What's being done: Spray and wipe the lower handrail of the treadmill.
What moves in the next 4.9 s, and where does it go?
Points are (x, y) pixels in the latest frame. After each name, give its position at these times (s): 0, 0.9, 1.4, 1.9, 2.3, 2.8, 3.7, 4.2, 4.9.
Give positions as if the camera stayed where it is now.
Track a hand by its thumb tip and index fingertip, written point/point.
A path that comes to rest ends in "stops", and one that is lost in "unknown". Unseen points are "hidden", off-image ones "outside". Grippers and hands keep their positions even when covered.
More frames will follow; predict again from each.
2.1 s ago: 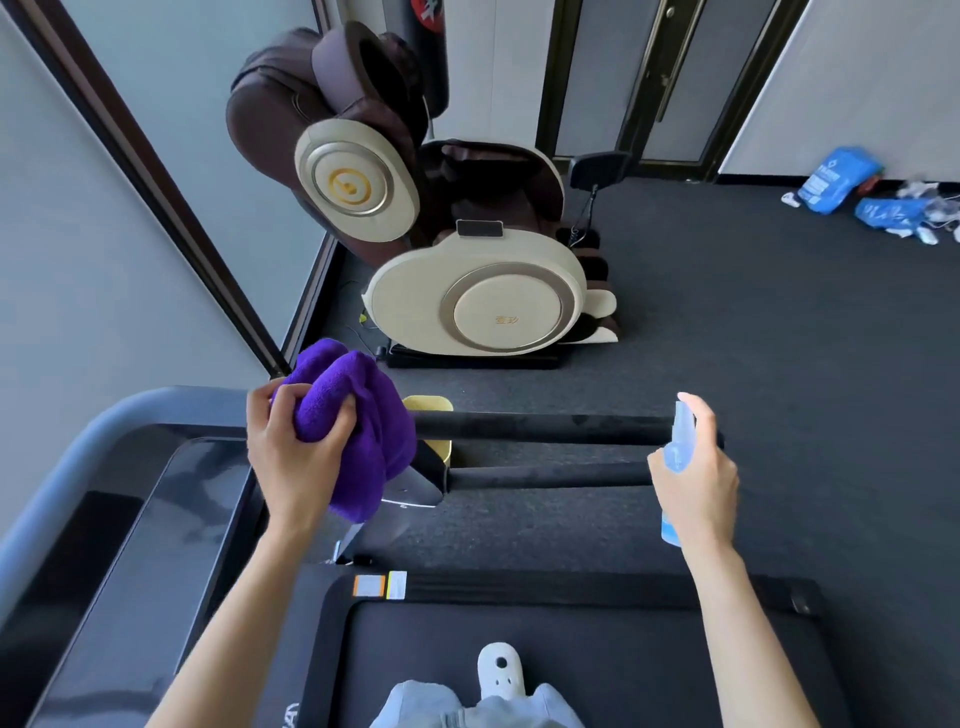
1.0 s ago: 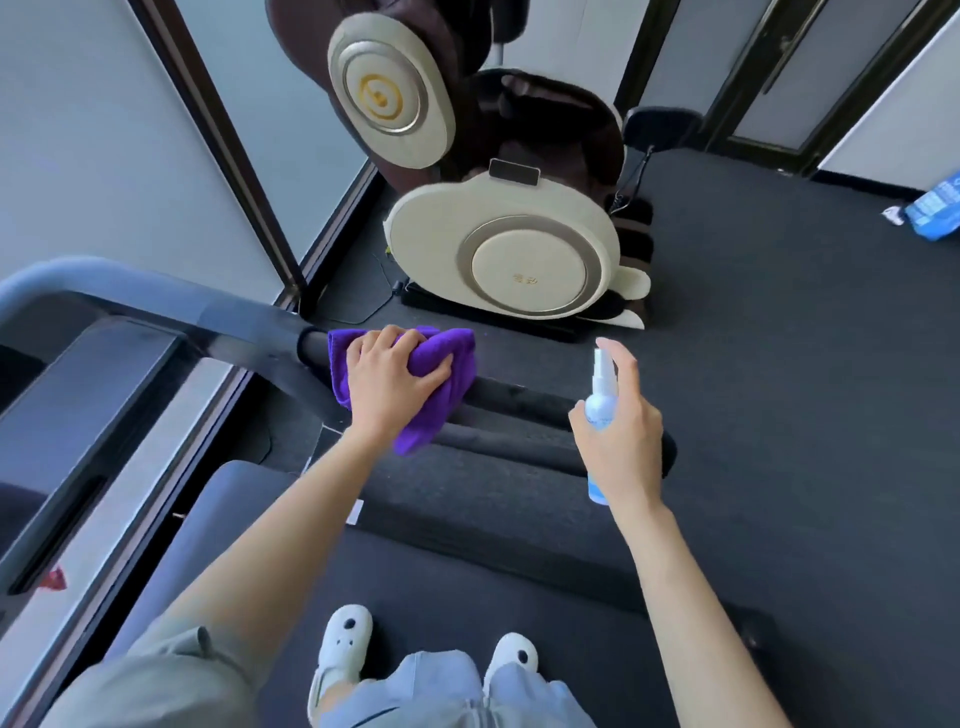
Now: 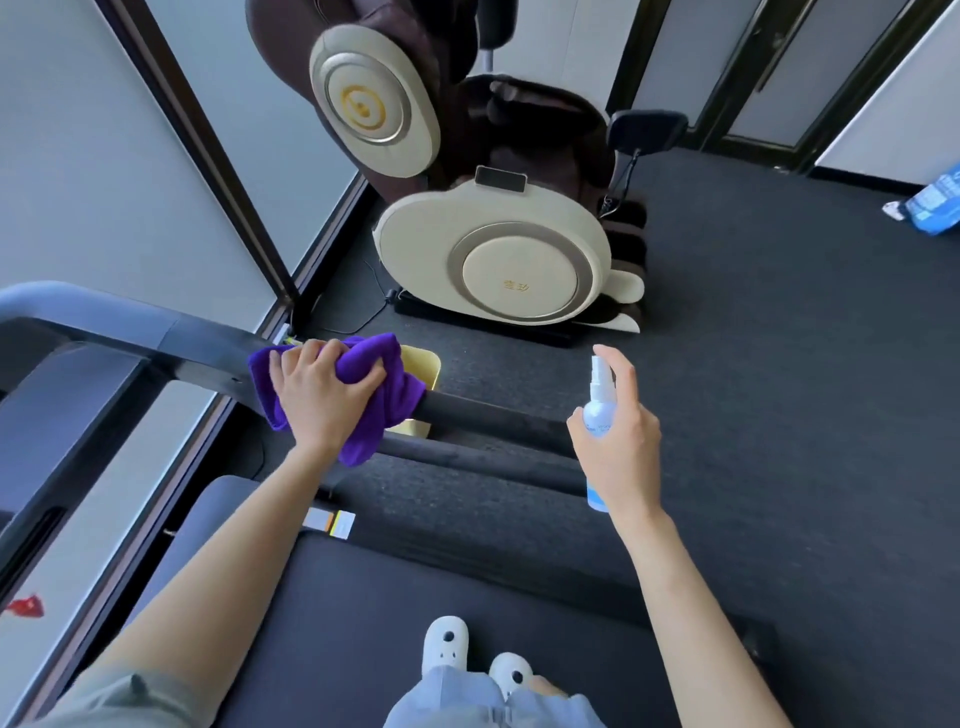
purple cloth: (357, 390) (502, 411) (382, 383) (364, 378) (450, 397) (369, 371) (481, 395) (589, 415) (590, 414)
small spray bottle: (600, 429) (678, 387) (582, 330) (510, 334) (532, 324) (480, 311) (475, 324) (522, 353) (473, 353)
left hand: (378, 358)/(352, 363) (507, 382)/(489, 400) (378, 351)/(356, 367) (365, 356)/(333, 368) (454, 373)/(424, 394) (381, 351)/(342, 370) (480, 372)/(473, 420) (572, 390)/(584, 438) (579, 396)/(605, 444)
right hand: (587, 414)/(597, 351) (655, 383)/(640, 330) (561, 328)/(542, 276) (494, 342)/(468, 303) (524, 333)/(499, 305) (468, 322)/(444, 292) (470, 339)/(448, 322) (516, 371)/(505, 352) (471, 375)/(458, 360)

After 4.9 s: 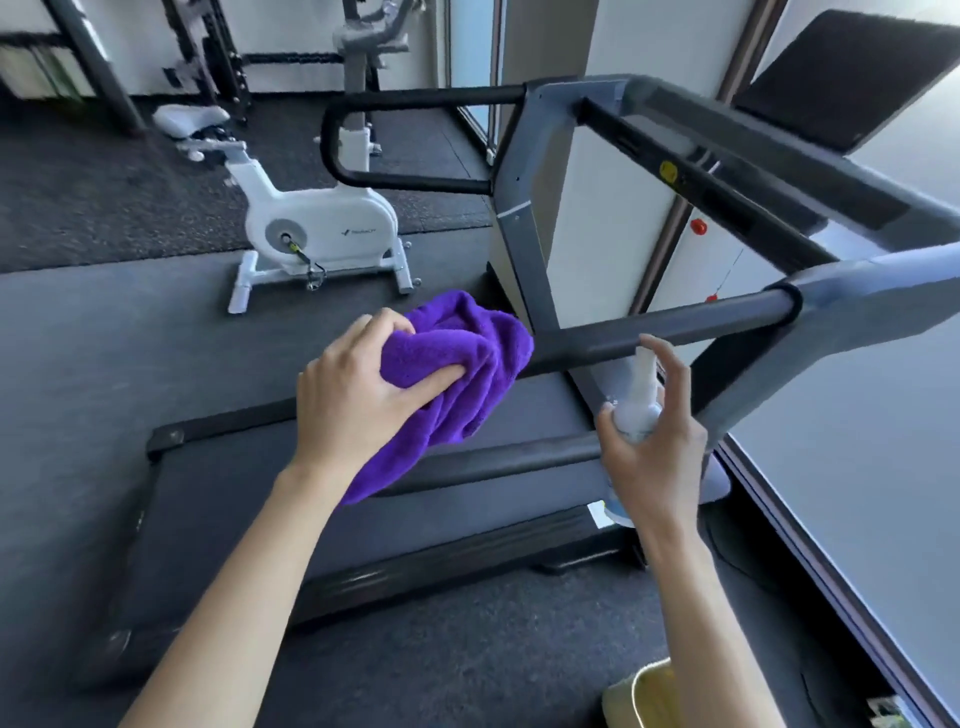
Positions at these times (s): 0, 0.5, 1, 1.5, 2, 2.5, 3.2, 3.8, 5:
purple cloth: (439, 375) (577, 350) (499, 362) (755, 315) (578, 353) (464, 376) (400, 395) (344, 352) (290, 397)
small spray bottle: (634, 431) (686, 426) (703, 424) (850, 435) (741, 430) (654, 423) (591, 467) (474, 465) (312, 574)
left hand: (466, 371)/(410, 347) (611, 341)/(545, 328) (536, 330)/(480, 327) (809, 325)/(749, 278) (625, 342)/(558, 314) (516, 347)/(450, 332) (411, 355)/(372, 357) (351, 302)/(333, 309) (305, 368)/(304, 361)
right hand: (610, 410)/(638, 347) (651, 409)/(673, 339) (676, 408)/(701, 340) (811, 411)/(869, 346) (709, 413)/(743, 344) (623, 406)/(648, 334) (564, 449)/(584, 380) (465, 441)/(485, 372) (338, 540)/(361, 492)

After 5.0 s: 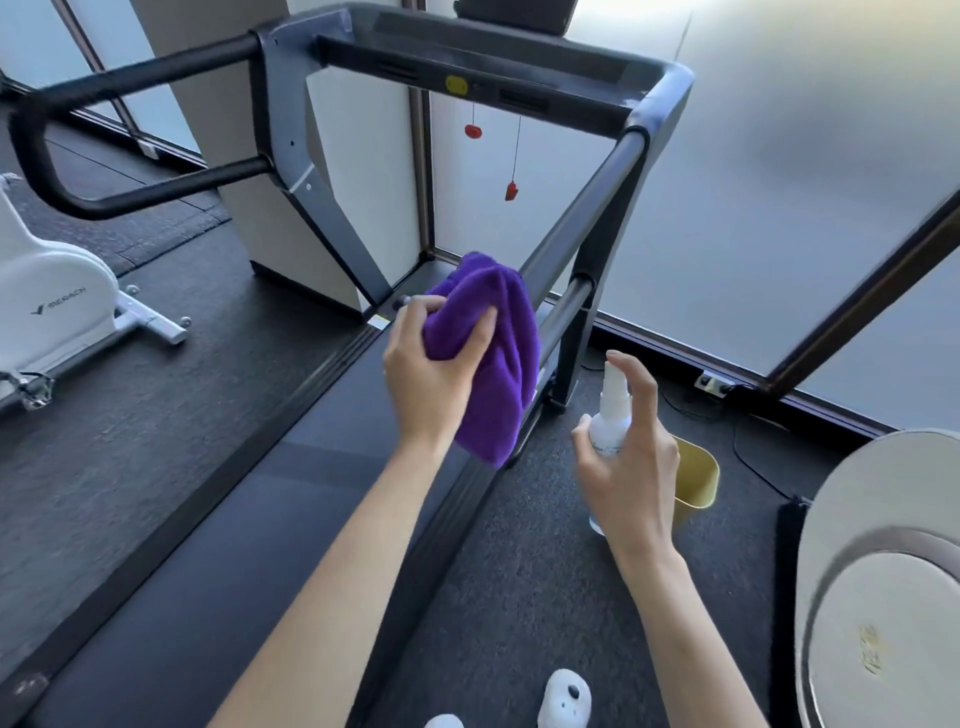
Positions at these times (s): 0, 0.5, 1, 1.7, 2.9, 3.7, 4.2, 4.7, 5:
purple cloth: (485, 353) (483, 397) (494, 354) (492, 359) (526, 444) (615, 402) (623, 394) (597, 362) (517, 379)
small spray bottle: (609, 443) (644, 437) (639, 429) (649, 420) (599, 342) (621, 310) (644, 289) (645, 288) (652, 286)
left hand: (494, 315)/(464, 322) (515, 403)/(468, 396) (511, 353)/(483, 346) (515, 363)/(478, 359) (521, 431)/(503, 446) (602, 389)/(600, 400) (613, 383)/(609, 393) (604, 350)/(579, 363) (528, 357)/(501, 376)
right hand: (587, 422)/(611, 359) (620, 419)/(646, 356) (614, 409)/(641, 349) (625, 404)/(652, 342) (588, 348)/(562, 311) (610, 316)/(587, 281) (632, 293)/(618, 257) stops

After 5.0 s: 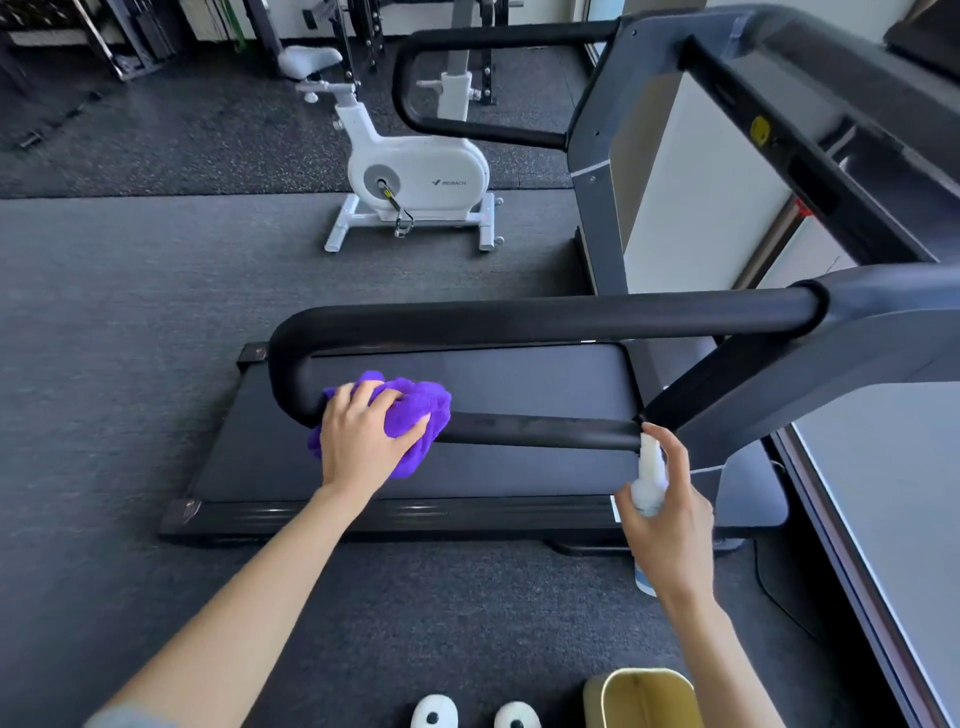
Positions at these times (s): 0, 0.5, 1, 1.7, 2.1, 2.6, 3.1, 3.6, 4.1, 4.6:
purple cloth: (393, 420) (487, 429) (497, 425) (526, 425) (532, 432) (465, 424) (550, 432) (377, 424) (324, 442) (225, 445)
small spray bottle: (648, 507) (638, 506) (649, 474) (719, 509) (722, 512) (680, 504) (690, 530) (584, 506) (594, 511) (566, 507)
left hand: (420, 415)/(394, 408) (519, 413)/(495, 398) (541, 421)/(503, 416) (568, 424)/(533, 412) (559, 442)/(531, 417) (500, 419)/(472, 411) (574, 438)/(557, 407) (387, 454)/(375, 415) (307, 436)/(287, 431) (196, 434)/(183, 441)
right hand: (628, 492)/(644, 432) (618, 492)/(631, 432) (637, 467)/(648, 403) (693, 488)/(721, 429) (693, 494)/(722, 432) (652, 489)/(679, 425) (656, 505)/(685, 446) (560, 488)/(572, 424) (571, 493)/(576, 427) (542, 495)/(541, 432)

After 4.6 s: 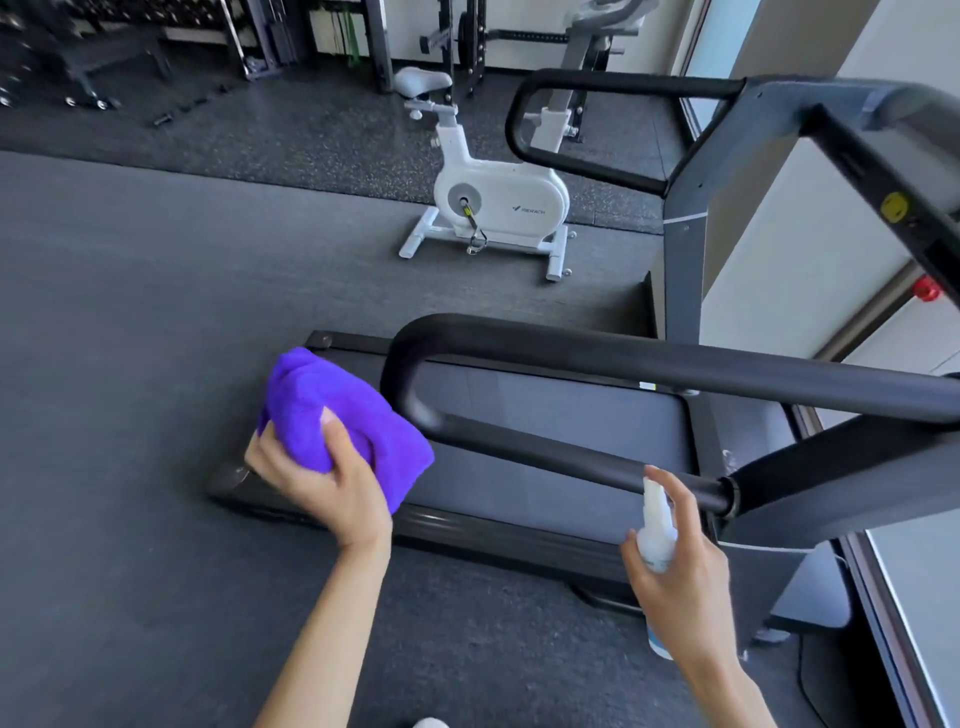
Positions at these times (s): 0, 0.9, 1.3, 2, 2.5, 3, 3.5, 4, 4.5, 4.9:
purple cloth: (342, 425) (421, 401) (421, 357) (480, 424) (520, 371) (537, 380) (516, 372) (596, 386) (775, 413) (768, 403)
small spray bottle: (658, 558) (651, 533) (663, 540) (669, 539) (704, 552) (724, 527) (809, 576) (835, 601) (897, 654) (909, 663)
left hand: (325, 410)/(305, 413) (434, 375)/(378, 373) (442, 365)/(389, 324) (448, 392)/(431, 387) (494, 312)/(488, 327) (520, 320)/(516, 333) (500, 308)/(491, 334) (609, 323)/(579, 342) (791, 337)/(720, 362) (805, 335)/(714, 367)
right hand: (630, 540)/(643, 475) (621, 516)/(636, 451) (632, 520)/(652, 455) (638, 519)/(657, 454) (671, 531)/(693, 468) (695, 506)/(720, 443) (769, 550)/(815, 486) (789, 569)/(839, 507) (847, 617)/(905, 558) (858, 621)/(916, 563)

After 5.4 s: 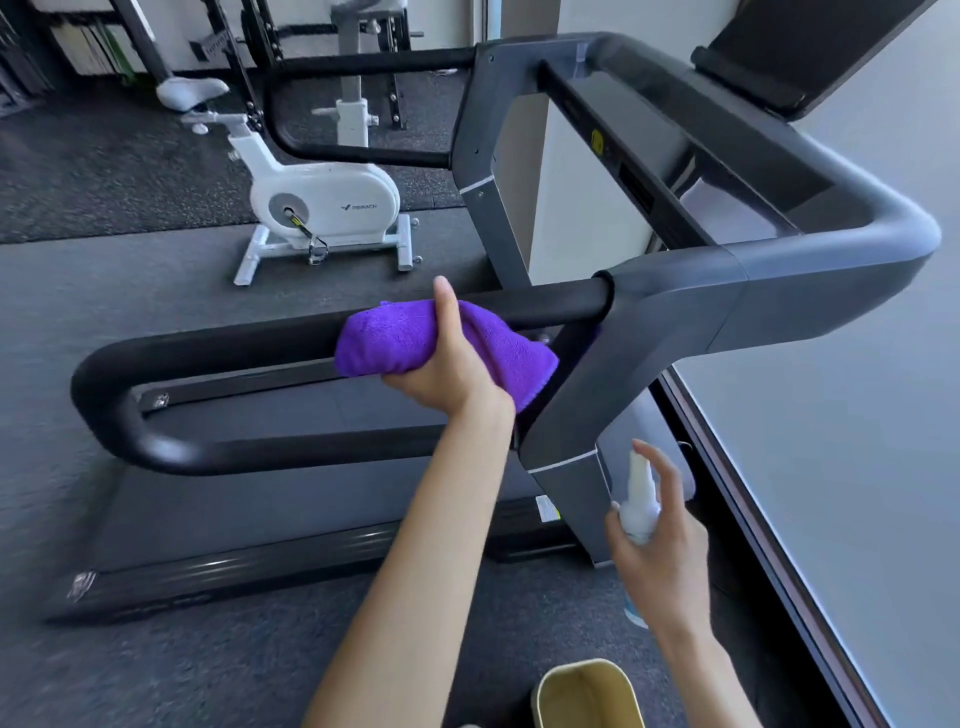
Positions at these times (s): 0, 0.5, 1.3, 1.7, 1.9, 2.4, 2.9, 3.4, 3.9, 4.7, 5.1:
purple cloth: (447, 345) (365, 363) (205, 547) (232, 481) (247, 468) (214, 476) (417, 462) (390, 459) (359, 467) (89, 404) (85, 368)
small spray bottle: (639, 533) (586, 510) (452, 516) (464, 525) (478, 523) (461, 492) (530, 503) (561, 497) (568, 510) (436, 494) (427, 504)
left hand: (444, 275)/(404, 326) (342, 294)/(351, 324) (183, 531)/(207, 523) (187, 449)/(222, 448) (209, 437)/(246, 445) (187, 434)/(202, 448) (405, 422)/(414, 444) (387, 420)/(386, 437) (358, 426)/(356, 439) (161, 411)/(86, 375) (133, 372)/(69, 336)
right hand: (611, 512)/(628, 450) (558, 493)/(567, 429) (435, 507)/(427, 444) (444, 516)/(443, 454) (462, 515)/(460, 450) (442, 483)/(439, 423) (508, 491)/(514, 433) (537, 485)/(547, 426) (542, 497)/(554, 437) (417, 485)/(411, 421) (408, 495)/(405, 429)

